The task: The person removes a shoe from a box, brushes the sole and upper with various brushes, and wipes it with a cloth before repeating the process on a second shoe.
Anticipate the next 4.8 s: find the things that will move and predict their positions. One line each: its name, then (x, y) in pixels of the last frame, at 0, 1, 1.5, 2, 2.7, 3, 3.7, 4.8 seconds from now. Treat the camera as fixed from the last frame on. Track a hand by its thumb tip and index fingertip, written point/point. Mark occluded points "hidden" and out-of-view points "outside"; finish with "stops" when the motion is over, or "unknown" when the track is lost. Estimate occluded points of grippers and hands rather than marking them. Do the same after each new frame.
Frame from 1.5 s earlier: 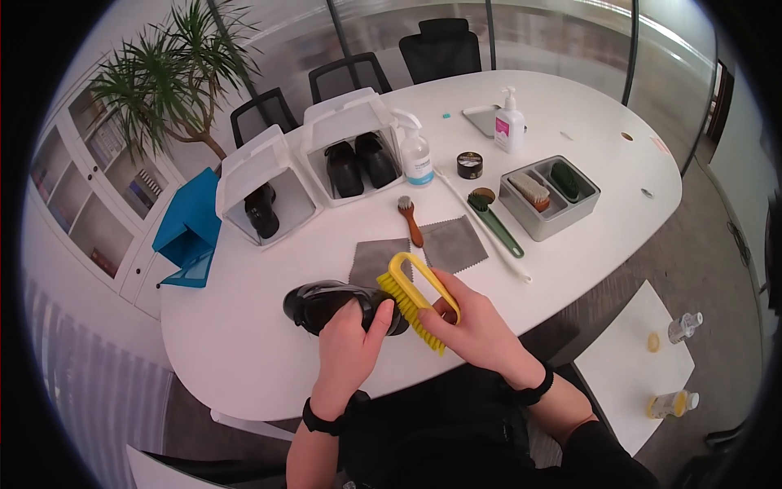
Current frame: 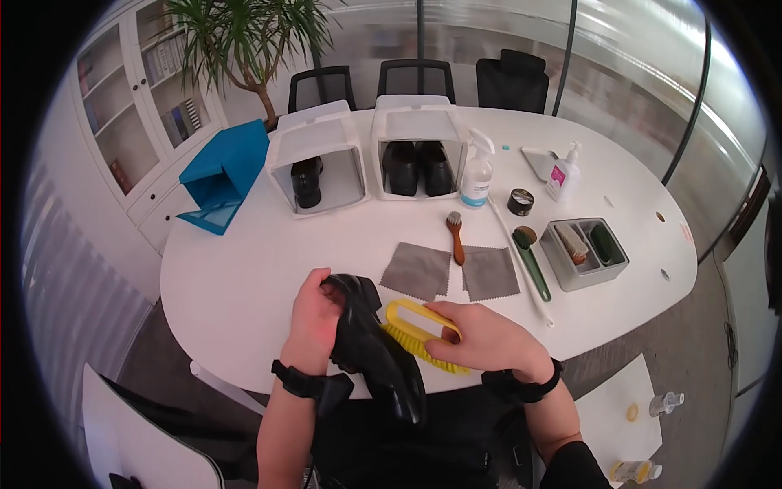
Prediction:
black leather lace-up shoe: (371, 346) (369, 340) (359, 334) (346, 320) (344, 318) (344, 315) (341, 312) (333, 310)
yellow scrub brush: (422, 334) (338, 262) (394, 306) (423, 309) (468, 360) (482, 336) (460, 355) (404, 306)
left hand: (324, 271)/(334, 278) (332, 285)/(341, 281) (317, 292)/(316, 289) (297, 286)/(298, 284) (291, 286)/(296, 280) (289, 287)/(295, 281) (285, 287)/(292, 280) (302, 290)/(293, 265)
right hand: (433, 345)/(428, 308) (348, 282)/(351, 251) (405, 318)/(396, 283) (441, 337)/(432, 292) (484, 387)/(486, 337) (488, 372)/(495, 319) (474, 384)/(475, 337) (426, 338)/(410, 278)

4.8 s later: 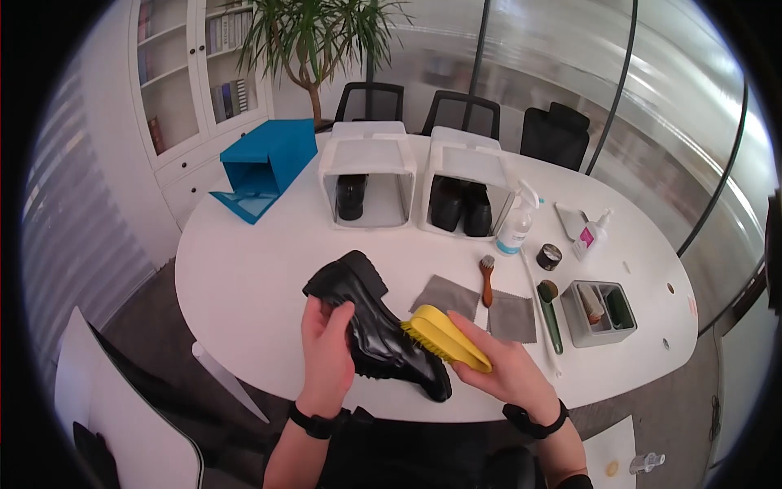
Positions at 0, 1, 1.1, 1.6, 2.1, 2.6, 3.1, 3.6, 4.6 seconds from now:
black leather lace-up shoe: (376, 330) (385, 341) (383, 345) (338, 344) (337, 337) (348, 300) (355, 309) (380, 333) (363, 365)
yellow scrub brush: (445, 339) (447, 353) (440, 353) (398, 365) (363, 387) (387, 360) (419, 362) (471, 325) (399, 361)
left hand: (350, 305)/(344, 278) (422, 411)/(424, 401) (418, 420)/(420, 408) (361, 375)/(360, 374) (341, 340)/(355, 340) (362, 343)/(357, 322) (357, 353)/(361, 333) (365, 388)/(359, 350) (393, 412)/(385, 387)
right hand: (459, 371)/(456, 314) (465, 378)/(466, 327) (455, 377)/(458, 328) (429, 391)/(437, 340) (412, 407)/(421, 355) (415, 381)/(439, 327) (433, 381)/(472, 330) (467, 350)/(503, 292) (421, 384)/(424, 330)

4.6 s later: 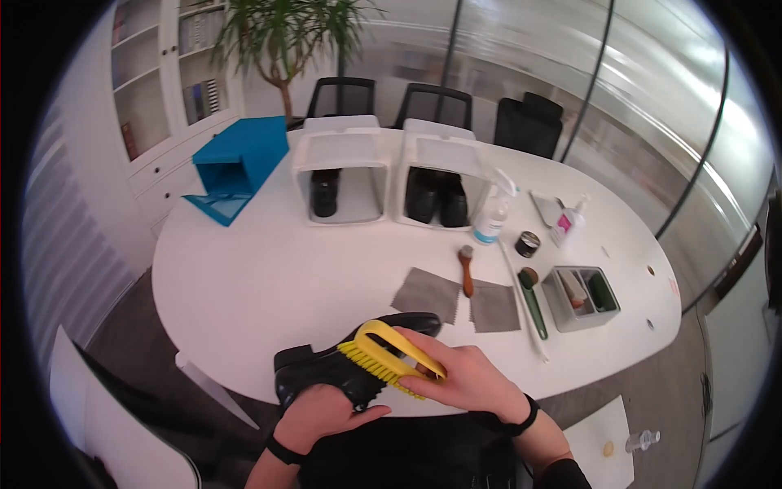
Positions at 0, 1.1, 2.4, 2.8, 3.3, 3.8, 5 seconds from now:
black leather lace-up shoe: (348, 363) (355, 297) (361, 312) (356, 309) (369, 313) (341, 305) (360, 306)
yellow scrub brush: (389, 357) (531, 277) (545, 285) stops
gray polishing cloth: (495, 306) (495, 306) (495, 306) (500, 292) (376, 276) (367, 369) (397, 282)
small wooden-handled brush: (467, 270) (467, 270) (467, 270) (477, 270) (483, 277) stops
left hand: (383, 409)/(373, 384) (349, 324)/(354, 307) (369, 297)/(371, 297) (345, 306)/(358, 299) (341, 324)/(370, 298) (294, 327)/(333, 302) (358, 380)/(367, 334)
right hand: (409, 379)/(408, 323) (536, 299)/(540, 289) (496, 310)/(516, 310) (513, 292)/(517, 284) (381, 310)/(374, 272) (375, 413)/(358, 368) (403, 332)/(400, 263)

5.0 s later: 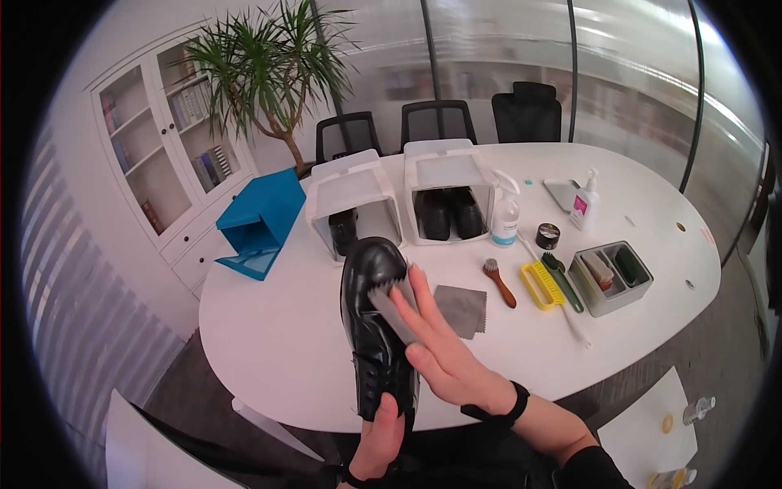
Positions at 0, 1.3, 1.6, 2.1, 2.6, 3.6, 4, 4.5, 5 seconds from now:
black leather lace-up shoe: (376, 333) (398, 359) (394, 361) (405, 340) (404, 351) (375, 346) (364, 382) (393, 376) (386, 377)
gray polishing cloth: (396, 308) (430, 285) (399, 341) (357, 378) (428, 270) (411, 344) (418, 303) (358, 406) (411, 349)
left hand: (382, 398)/(388, 357) (421, 401)/(417, 371) (413, 387)/(422, 371) (305, 370)/(365, 355) (309, 364)/(387, 340) (360, 405)/(372, 366) (419, 399)/(409, 369) (428, 408)/(426, 386) (423, 395)/(415, 386)
right hand: (408, 351)/(394, 291) (441, 310)/(430, 285) (416, 363)/(398, 343) (381, 408)/(349, 386) (434, 302)/(416, 263) (418, 373)/(388, 346) (436, 319)/(420, 290) (372, 438)/(339, 413) (424, 368)/(406, 347)

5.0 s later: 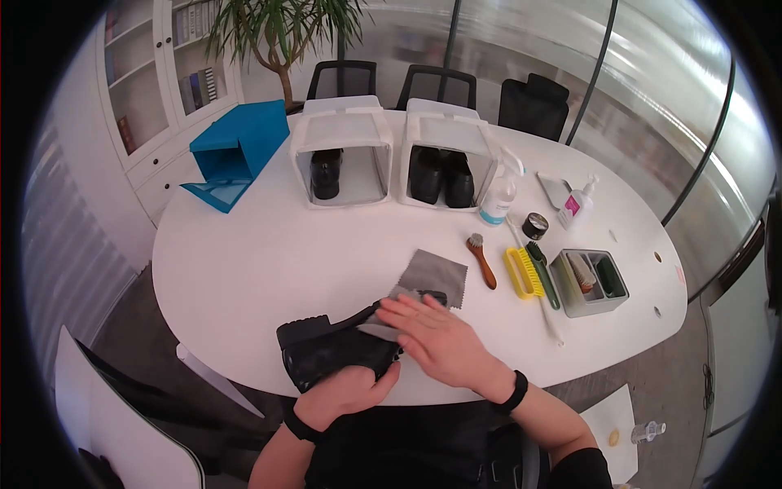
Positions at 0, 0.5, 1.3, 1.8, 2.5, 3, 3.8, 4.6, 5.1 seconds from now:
black leather lace-up shoe: (354, 342) (346, 339) (364, 326) (340, 345) (333, 340) (348, 322) (371, 315) (372, 283) (340, 298)
gray polishing cloth: (391, 314) (416, 295) (278, 348) (356, 318) (349, 321) (315, 336) (417, 264) (408, 229) (336, 297)
left hand: (394, 368)/(385, 356) (393, 362)/(377, 362) (380, 359)/(374, 342) (376, 375)/(372, 358) (381, 371)/(383, 348) (377, 361)/(377, 331) (389, 320)/(386, 310) (298, 256)/(357, 254) (286, 285)/(321, 276)
right hand: (404, 338)/(387, 311) (427, 314)/(426, 286) (287, 393)/(266, 369) (368, 348)/(344, 321) (368, 337)/(347, 307) (338, 366)/(307, 352) (423, 290)/(407, 269) (409, 276)/(400, 241) (345, 334)/(325, 306)

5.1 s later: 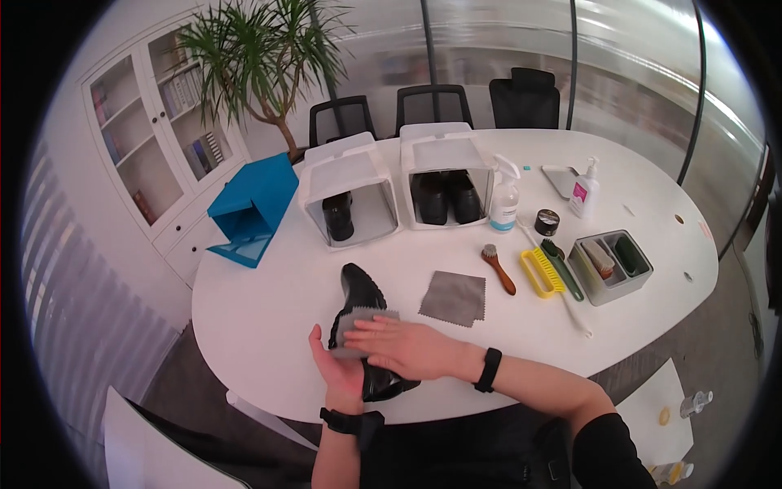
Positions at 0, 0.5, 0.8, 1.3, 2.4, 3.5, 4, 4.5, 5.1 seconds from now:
black leather lace-up shoe: (367, 330) (376, 322) (373, 305) (377, 313) (371, 299) (375, 301) (380, 306) (372, 296) (396, 288)
gray polishing cloth: (359, 330) (373, 276) (396, 347) (360, 266) (380, 324) (413, 331) (365, 266) (389, 302) (417, 289)
left hand: (315, 326)/(346, 313) (359, 307)/(370, 305) (349, 303)/(365, 300) (353, 304)/(364, 300) (355, 307)/(371, 301) (355, 307)/(368, 302) (356, 310)/(365, 309) (357, 307)/(373, 300) (441, 343)/(423, 312)
right hand: (372, 361)/(351, 340) (384, 301)/(373, 285) (405, 382)/(384, 359) (363, 290)/(356, 272) (397, 355)/(376, 336) (433, 363)/(415, 335) (372, 287)/(365, 266) (406, 329)/(387, 310) (437, 299)/(428, 288)

